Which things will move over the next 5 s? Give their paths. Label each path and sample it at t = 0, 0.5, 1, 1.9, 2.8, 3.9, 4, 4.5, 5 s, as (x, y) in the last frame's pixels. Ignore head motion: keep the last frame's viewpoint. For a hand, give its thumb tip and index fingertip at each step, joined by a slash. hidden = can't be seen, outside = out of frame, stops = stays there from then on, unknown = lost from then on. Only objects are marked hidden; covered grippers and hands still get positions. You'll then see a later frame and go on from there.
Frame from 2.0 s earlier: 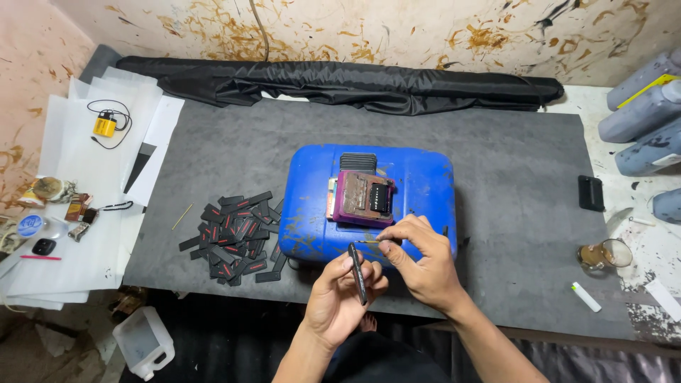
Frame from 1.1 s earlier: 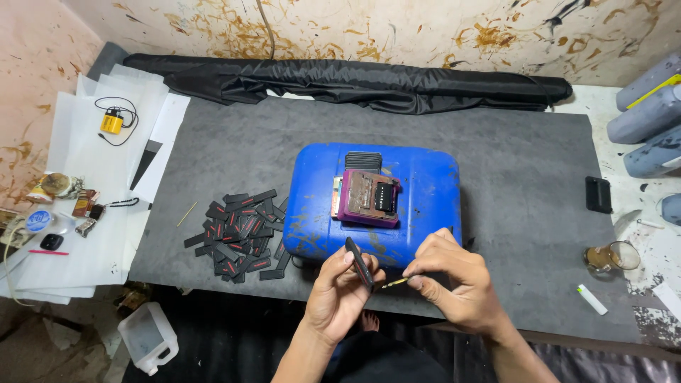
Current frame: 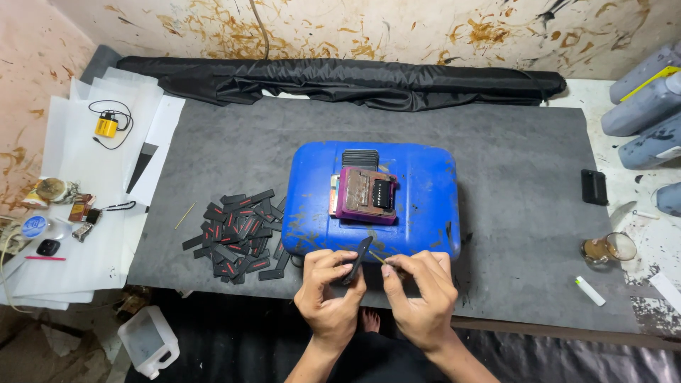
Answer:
thin applicator stick: (382, 262) (392, 248) (373, 277) (371, 281) (390, 247) (371, 250) (374, 256) (400, 282) (395, 273)
left hand: (359, 265)/(348, 271) (357, 265)/(344, 272) (356, 263)/(347, 267) (355, 263)/(346, 271) (357, 266)/(345, 274) (353, 254)/(356, 264) (352, 255)/(355, 262) (346, 252)/(345, 262) (355, 258)/(348, 261)
right hand: (386, 265)/(389, 264) (397, 254)/(400, 253) (380, 283)/(380, 279) (376, 284)/(379, 280) (395, 252)/(396, 252) (378, 248)/(376, 250) (381, 256)/(379, 256) (409, 280)/(403, 279) (382, 273)/(384, 254)

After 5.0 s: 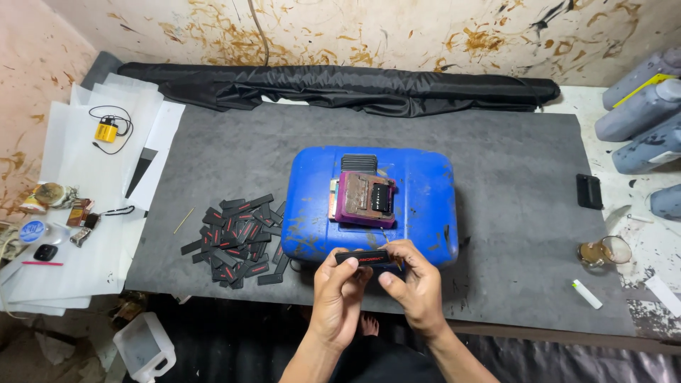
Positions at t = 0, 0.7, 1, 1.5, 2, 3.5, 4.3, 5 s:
black strip with red marking: (362, 257) (370, 266) (358, 265) (358, 257) (359, 258) (372, 249) (372, 242) (371, 275)
thin applicator stick: (395, 273) (389, 263) (401, 246) (379, 266) (389, 251) (394, 248) (382, 267) (382, 243)
left hand: (356, 259)/(349, 262) (379, 275)/(373, 256) (369, 259)/(365, 260) (362, 254)/(361, 249) (366, 250)/(363, 249) (366, 255)/(356, 263) (363, 254)/(357, 258) (364, 255)/(364, 260)
right hand: (382, 274)/(384, 255) (381, 273)/(387, 269) (403, 250)/(398, 240) (383, 272)/(386, 266) (392, 256)/(394, 255) (399, 253)/(399, 251) (386, 270)/(387, 267) (384, 246)/(383, 244)

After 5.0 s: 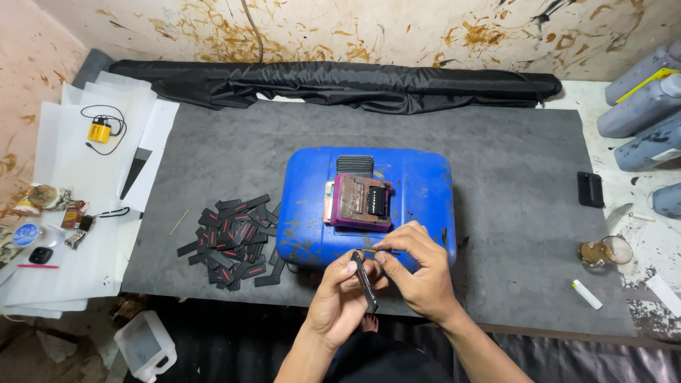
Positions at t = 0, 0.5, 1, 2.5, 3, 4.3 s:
black strip with red marking: (365, 282) (361, 282) (363, 261) (349, 254) (349, 249) (355, 248)
thin applicator stick: (376, 251) (379, 279) (407, 256) (406, 211) (397, 203) (375, 251)
left hand: (358, 262)/(358, 267) (355, 263)/(353, 266) (351, 266)/(340, 267) (343, 260)/(336, 266) (343, 256)/(335, 260) (350, 256)/(343, 263)
right hand: (378, 254)/(377, 251) (384, 279)/(382, 278) (413, 265)/(412, 259) (412, 215)/(410, 216) (399, 204)/(399, 206) (378, 255)/(380, 252)

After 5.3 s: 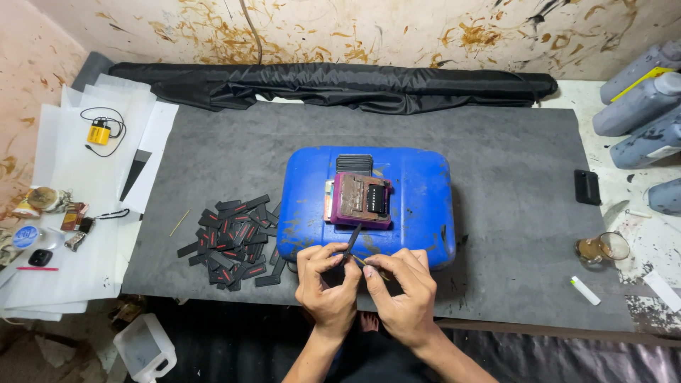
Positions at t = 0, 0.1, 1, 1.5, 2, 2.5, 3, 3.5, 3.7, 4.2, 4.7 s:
black strip with red marking: (350, 245) (349, 246) (358, 281) (358, 280) (355, 273) (353, 253) stops
thin applicator stick: (364, 264) (361, 272) (367, 258) (370, 269) (394, 269) (371, 267) (365, 266) (365, 262) (377, 249) (383, 242) (360, 271)
left hand: (344, 254)/(338, 262) (344, 257)/(338, 262) (350, 263)/(353, 266) (349, 263)/(353, 261) (346, 258)/(344, 258) (350, 258)/(341, 264) (350, 260)/(340, 267) (346, 262)/(337, 270) stops
right hand: (367, 267)/(368, 264) (365, 273)/(365, 271) (371, 259)/(371, 257) (374, 271)/(373, 267) (398, 271)/(396, 270) (374, 271)/(376, 267) (368, 271)/(371, 268) (369, 267)/(371, 265) (382, 254)/(383, 252) (386, 247)/(388, 244) (365, 275)/(366, 274)

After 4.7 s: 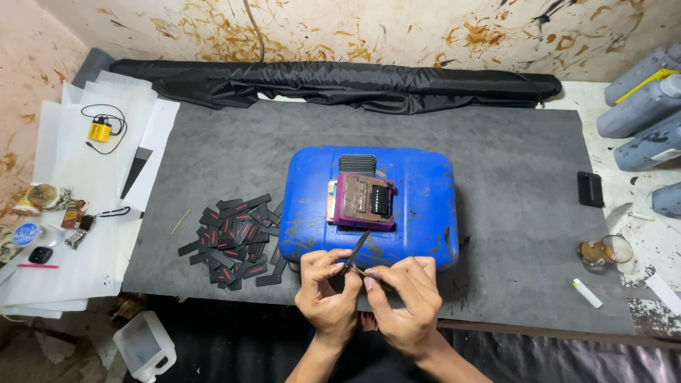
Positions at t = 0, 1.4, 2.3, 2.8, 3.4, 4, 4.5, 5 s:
black strip with red marking: (355, 252) (363, 282) (359, 277) (354, 250) (360, 254) (355, 258) (354, 260) (344, 254)
thin applicator stick: (364, 273) (375, 259) (380, 279) (411, 249) (366, 275) (370, 275) (370, 267) (417, 231)
left hand: (347, 264)/(339, 273) (358, 263)/(356, 266) (353, 262)/(350, 263) (344, 258)/(330, 259) (355, 268)/(347, 270) (351, 267)/(342, 274) (348, 270)/(337, 278) (328, 261)/(314, 263)
right hand: (369, 277)/(369, 276) (381, 259)/(381, 259) (382, 279)/(381, 279) (418, 256)/(414, 250) (371, 279)/(372, 276) (374, 279)/(375, 276) (373, 271)/(374, 269) (420, 239)/(419, 233)

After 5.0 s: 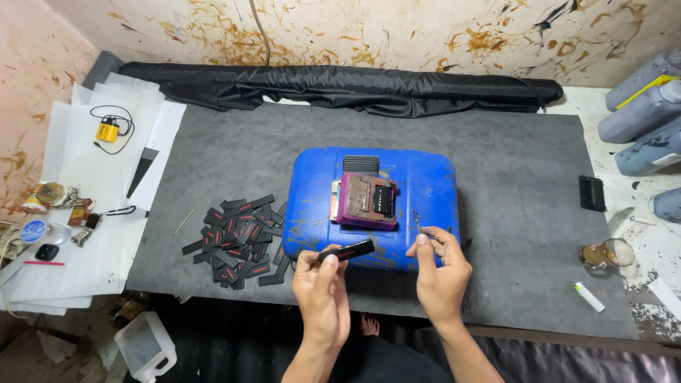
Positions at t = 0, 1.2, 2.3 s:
black strip with red marking: (347, 251) (331, 247) (375, 255)
thin applicator stick: (419, 230) (407, 189) (404, 193)
left hand: (331, 258)/(318, 260) (321, 250)/(316, 255) (364, 264)/(352, 262)
right hand: (422, 238)/(421, 232) (409, 192)/(408, 194) (371, 260)/(375, 256)

